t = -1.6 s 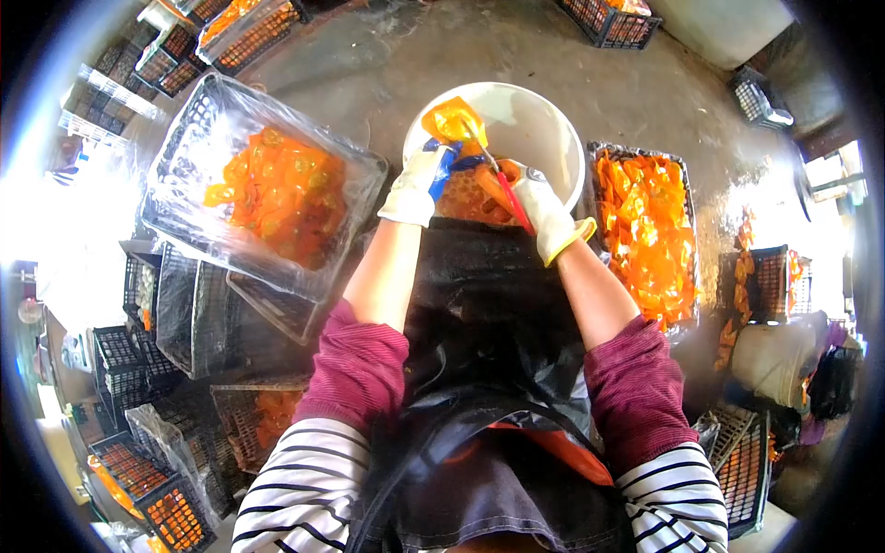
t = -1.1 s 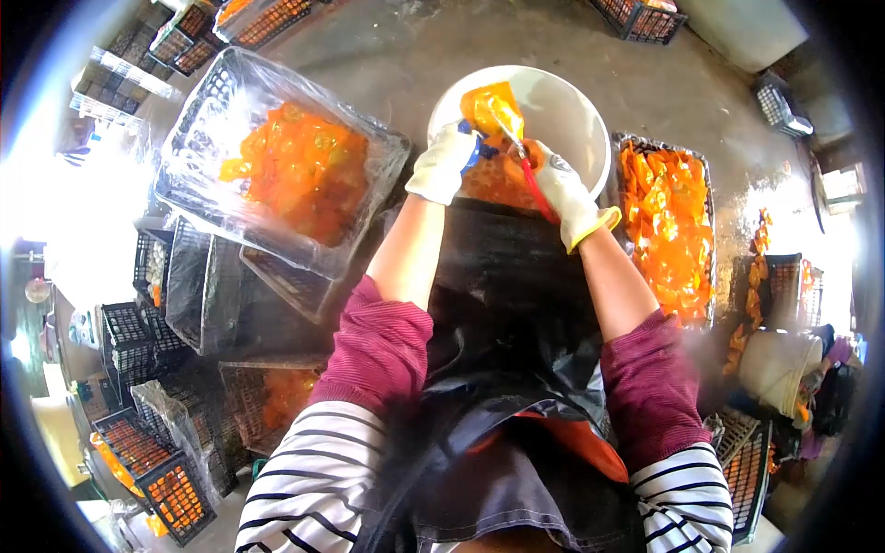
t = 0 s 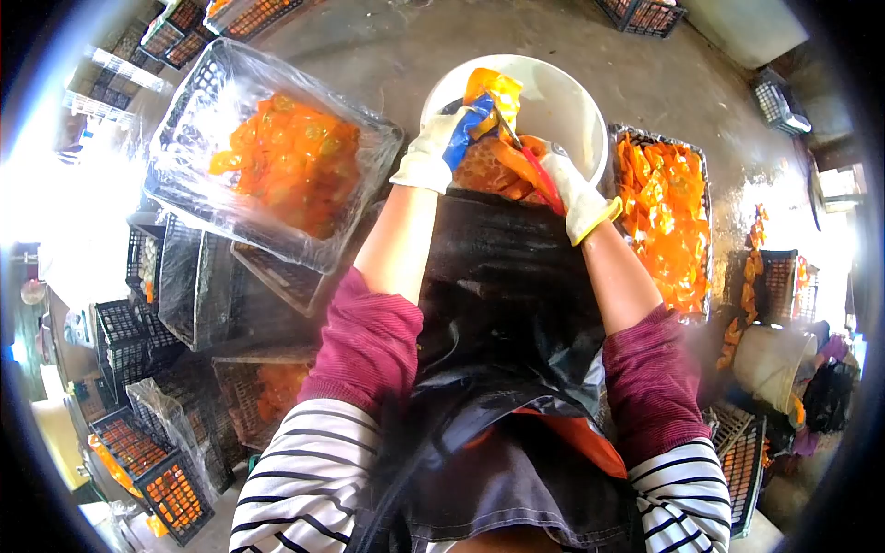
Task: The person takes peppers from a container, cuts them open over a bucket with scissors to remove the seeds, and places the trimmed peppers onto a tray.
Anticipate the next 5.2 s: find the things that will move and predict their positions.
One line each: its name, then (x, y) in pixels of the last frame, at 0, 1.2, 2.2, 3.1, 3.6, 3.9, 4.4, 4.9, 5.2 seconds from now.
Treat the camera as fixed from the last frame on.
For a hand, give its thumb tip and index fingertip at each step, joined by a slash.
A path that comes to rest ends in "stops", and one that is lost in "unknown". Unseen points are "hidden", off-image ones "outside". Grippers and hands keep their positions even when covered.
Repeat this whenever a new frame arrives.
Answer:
red-handled scissors: (528, 156) (599, 141) (554, 135) (524, 156) (526, 152) (523, 151) (519, 156) (523, 146) (518, 148)
orange pepper: hidden hidden (337, 142) (469, 106) (488, 101) (485, 98) (489, 105) (498, 91) (494, 95)
left hand: (485, 101)/(488, 104) (327, 167)/(315, 153) (315, 137)/(332, 128) (448, 90)/(461, 87) (485, 121)/(482, 104) (473, 120)/(461, 110) (463, 121)/(457, 110) (465, 83)/(483, 84) (474, 99)/(472, 89)
right hand: (506, 154)/(500, 150) (631, 117)/(598, 116) (554, 110)/(531, 115) (516, 157)/(506, 147) (528, 152)/(516, 150) (513, 156)/(511, 145) (515, 153)/(510, 146) (520, 142)/(504, 140) (516, 145)/(500, 144)

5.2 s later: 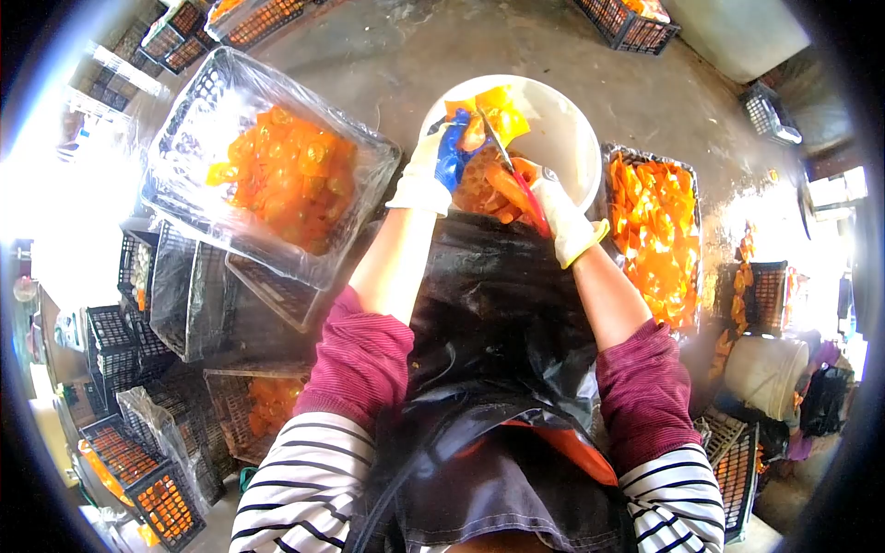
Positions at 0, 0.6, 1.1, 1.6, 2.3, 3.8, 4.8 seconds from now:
red-handled scissors: (514, 170) (568, 192) (573, 162) (535, 141) (560, 163) (517, 180) (523, 168)
orange pepper: (492, 118) (595, 102) hidden hidden hidden hidden hidden
orange pepper: hidden hidden hidden hidden (357, 113) (448, 118) (491, 109)
left hand: (474, 121)/(472, 111) (441, 117)/(459, 115) (323, 182)/(317, 178) (345, 174)/(328, 172) (374, 113)/(352, 100) (421, 91)/(449, 89) (480, 128)/(482, 120)
right hand: (513, 167)/(497, 165) (570, 138)/(555, 136) (601, 134)/(564, 125) (550, 104)/(522, 110) (559, 132)/(536, 129) (507, 184)/(496, 176) (521, 165)/(510, 162)

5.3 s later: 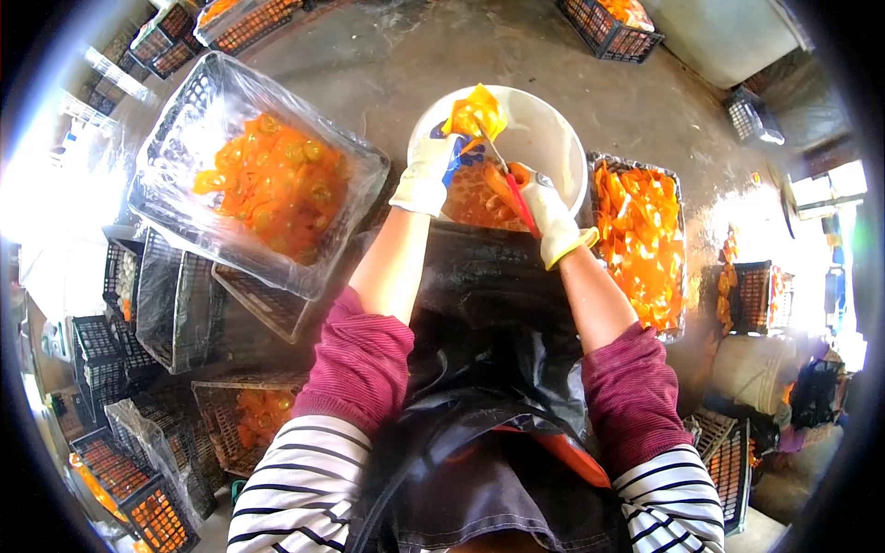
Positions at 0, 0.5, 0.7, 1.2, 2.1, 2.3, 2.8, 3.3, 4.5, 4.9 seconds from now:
red-handled scissors: (509, 176) (507, 175) (508, 173) (513, 175) (515, 173) (549, 173) (569, 177) (529, 156) (495, 187) (494, 181)
orange pepper: (476, 116) (485, 128) (484, 128) (486, 124) (486, 124) (531, 105) hidden hidden hidden hidden
left hand: (465, 133)/(466, 121) (468, 140)/(471, 134) (463, 141)/(466, 133) (458, 122)/(461, 111) (479, 121)/(476, 114) (445, 118)/(452, 112) (298, 177)/(290, 172) (328, 205)/(324, 197) (443, 105)/(446, 107) (453, 115)/(453, 107)
right hand: (502, 177)/(493, 174) (505, 175)/(494, 173) (507, 173)/(496, 171) (508, 169)/(494, 169) (506, 172)/(497, 169) (539, 157)/(526, 149) (597, 147)/(558, 138) (535, 118)/(507, 129) (486, 187)/(483, 180) (479, 182)/(480, 176)

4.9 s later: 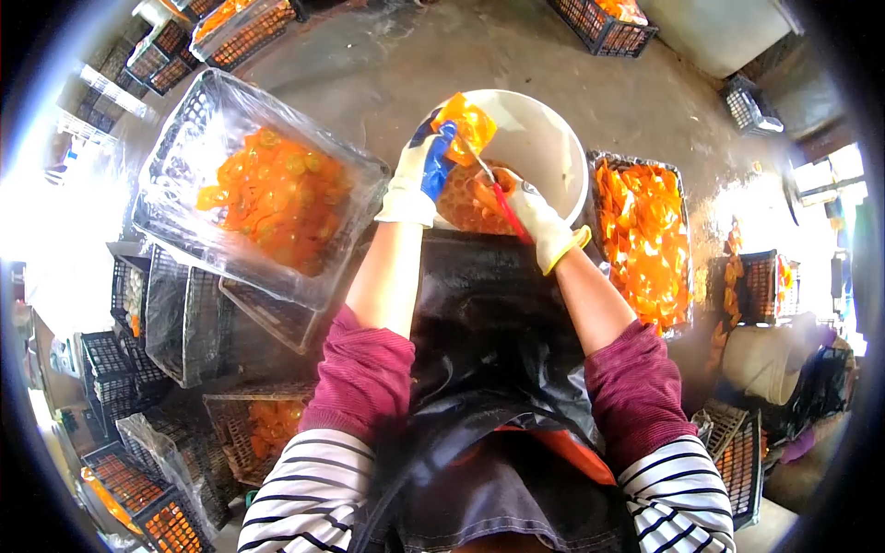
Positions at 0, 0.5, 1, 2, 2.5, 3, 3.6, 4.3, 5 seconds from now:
red-handled scissors: (495, 185) (498, 180) (498, 180) (502, 180) (503, 181) (502, 182) (503, 183) (516, 180) (502, 183)
orange pepper: (467, 129) (480, 133) (481, 132) (477, 129) (484, 135) (480, 137) (483, 137) (496, 130) (483, 140)
left hand: (450, 123)/(450, 114) (468, 134)/(465, 124) (480, 145)/(472, 134) (472, 154)/(465, 128) (473, 146)/(467, 121) (462, 133)/(464, 130) (476, 140)/(475, 136) (483, 140)/(481, 128) (475, 181)/(461, 151)
right hand: (480, 188)/(481, 182) (487, 183)/(481, 181) (488, 188)/(485, 180) (491, 185)/(490, 178) (497, 184)/(484, 185) (499, 178)/(486, 175) (498, 183)/(497, 175) (515, 173)/(514, 158) (505, 188)/(507, 172)

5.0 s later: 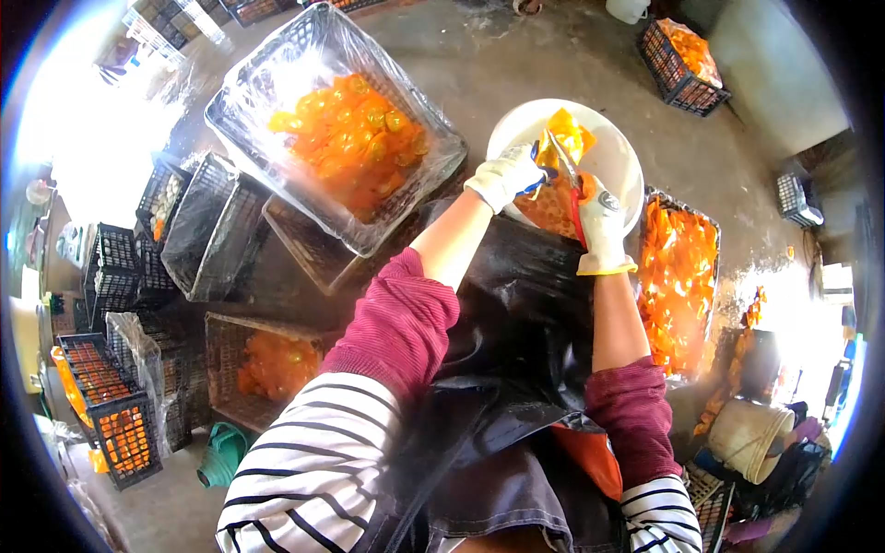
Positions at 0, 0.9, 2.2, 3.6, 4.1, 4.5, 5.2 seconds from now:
red-handled scissors: (573, 182) (650, 178) (584, 193) stops
orange pepper: hidden hidden (489, 97) (566, 126) (569, 134) (567, 141) (577, 144)
left hand: (549, 174)/(542, 146) (407, 130)/(386, 107) (495, 100)/(476, 100) (552, 140)/(552, 136) (549, 146)/(552, 138) (543, 150)/(548, 146) (569, 141)/(565, 148)
right hand: (575, 187)/(579, 175) (664, 164)/(654, 157) (596, 163)/(578, 157) (579, 190)/(572, 182) (574, 187)/(573, 184) (583, 184)/(574, 178) (589, 187)/(572, 179)

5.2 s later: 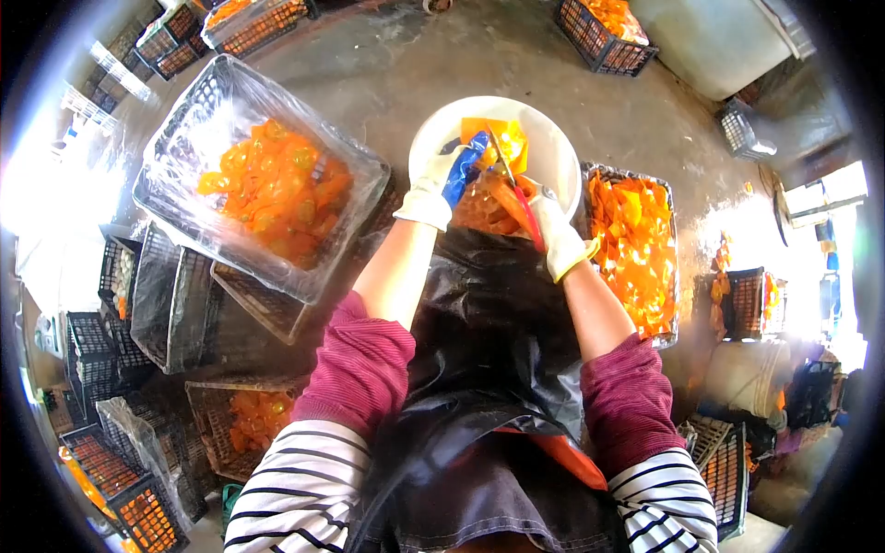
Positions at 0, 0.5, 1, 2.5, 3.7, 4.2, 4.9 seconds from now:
red-handled scissors: (516, 188) (517, 191) (516, 194) (552, 181) (508, 205) (507, 191) (505, 188)
orange pepper: hidden hidden hidden hidden (431, 132) (468, 127) (478, 131)
left hand: (486, 143)/(485, 150) (479, 139)/(478, 136) (495, 161)/(485, 144) (333, 206)/(305, 186) (407, 117)/(423, 106) (454, 115)/(453, 115) (462, 123)/(460, 116)
right hand: (518, 184)/(499, 179) (519, 183)/(501, 184) (520, 193)/(515, 181) (566, 143)/(549, 152) (502, 196)/(489, 196) (491, 194)/(488, 191) (494, 192)/(487, 185)

